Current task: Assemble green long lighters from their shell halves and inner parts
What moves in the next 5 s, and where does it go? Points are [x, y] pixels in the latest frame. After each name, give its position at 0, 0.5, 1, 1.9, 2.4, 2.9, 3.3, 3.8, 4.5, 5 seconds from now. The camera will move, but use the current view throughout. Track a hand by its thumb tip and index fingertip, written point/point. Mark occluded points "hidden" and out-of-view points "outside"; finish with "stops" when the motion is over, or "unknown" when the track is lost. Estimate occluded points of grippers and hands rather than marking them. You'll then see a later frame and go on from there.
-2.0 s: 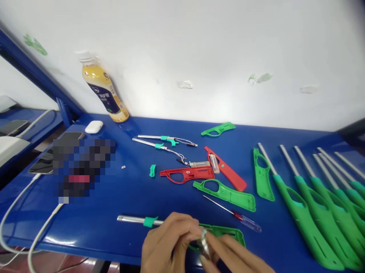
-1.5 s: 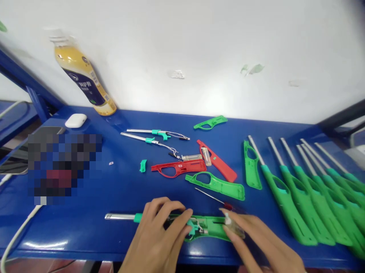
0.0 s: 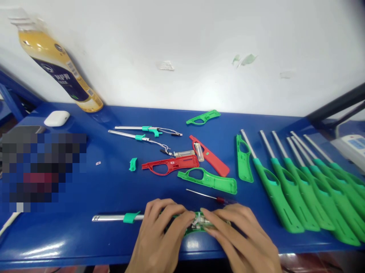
left hand: [179, 221]/[194, 215] [178, 221]/[194, 217] [177, 224]/[193, 215] [182, 221]/[191, 218] [180, 221]/[191, 222] [182, 220]/[193, 218] [180, 234]/[190, 219] [178, 234]/[192, 222] [177, 231]/[195, 222] [180, 229]/[195, 221]
right hand: [218, 226]/[204, 215] [218, 226]/[204, 215] [216, 225]/[203, 215] [213, 224]/[202, 215] [215, 224]/[201, 219] [215, 221]/[203, 214] [219, 222]/[208, 211] [222, 223]/[203, 210] [223, 214]/[213, 197] [217, 188]/[212, 177]

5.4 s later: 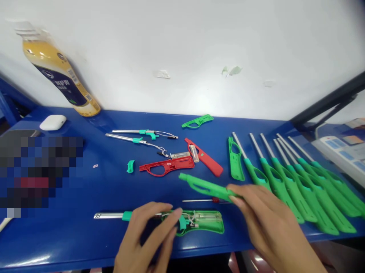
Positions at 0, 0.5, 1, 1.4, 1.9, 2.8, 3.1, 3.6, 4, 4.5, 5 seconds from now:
green lighter body with metal tube: [164, 218] [165, 220] [165, 219] [165, 219] [165, 218] [165, 217] [164, 219] [167, 219] [166, 224] [166, 228] [168, 227]
green shell half: [210, 189] [200, 228] [194, 222] [194, 221] [193, 221] [192, 219] [192, 220] [194, 222] [194, 229] [194, 231] [199, 233]
left hand: [164, 225]/[179, 211] [152, 223]/[163, 209] [150, 218]/[161, 211] [150, 218]/[163, 213] [148, 217]/[160, 210] [141, 218]/[162, 209] [150, 218]/[161, 210] [152, 219]/[165, 208] [159, 221]/[172, 214] [163, 225]/[173, 217] [155, 233]/[167, 215]
right hand: [233, 200]/[223, 191] [211, 234]/[204, 213] [205, 231]/[197, 211] [206, 229]/[196, 210] [205, 229]/[195, 209] [206, 227]/[196, 207] [206, 228]/[196, 209] [204, 230]/[196, 210] [203, 237]/[195, 218] [208, 233]/[197, 222] [212, 235]/[202, 224]

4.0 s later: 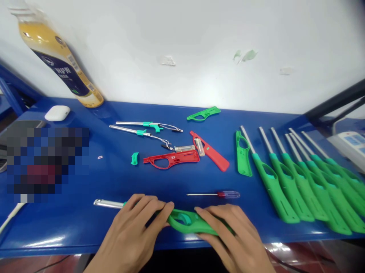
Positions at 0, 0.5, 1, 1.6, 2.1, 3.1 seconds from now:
green lighter body with metal tube: [170, 215] [170, 220] [172, 218] [176, 220] [175, 223] [179, 232]
green shell half: [198, 222] [199, 224] [204, 227] [201, 222] [203, 224] [208, 232]
left hand: [163, 213]/[177, 206] [167, 217]/[177, 209] [159, 224]/[171, 207] [148, 230]/[176, 210] [141, 226]/[170, 215] [154, 258]/[174, 227]
right hand: [208, 230]/[199, 211] [212, 226]/[202, 215] [217, 228]/[207, 217] [202, 228]/[197, 211] [208, 225]/[202, 217] [191, 232]/[184, 224]

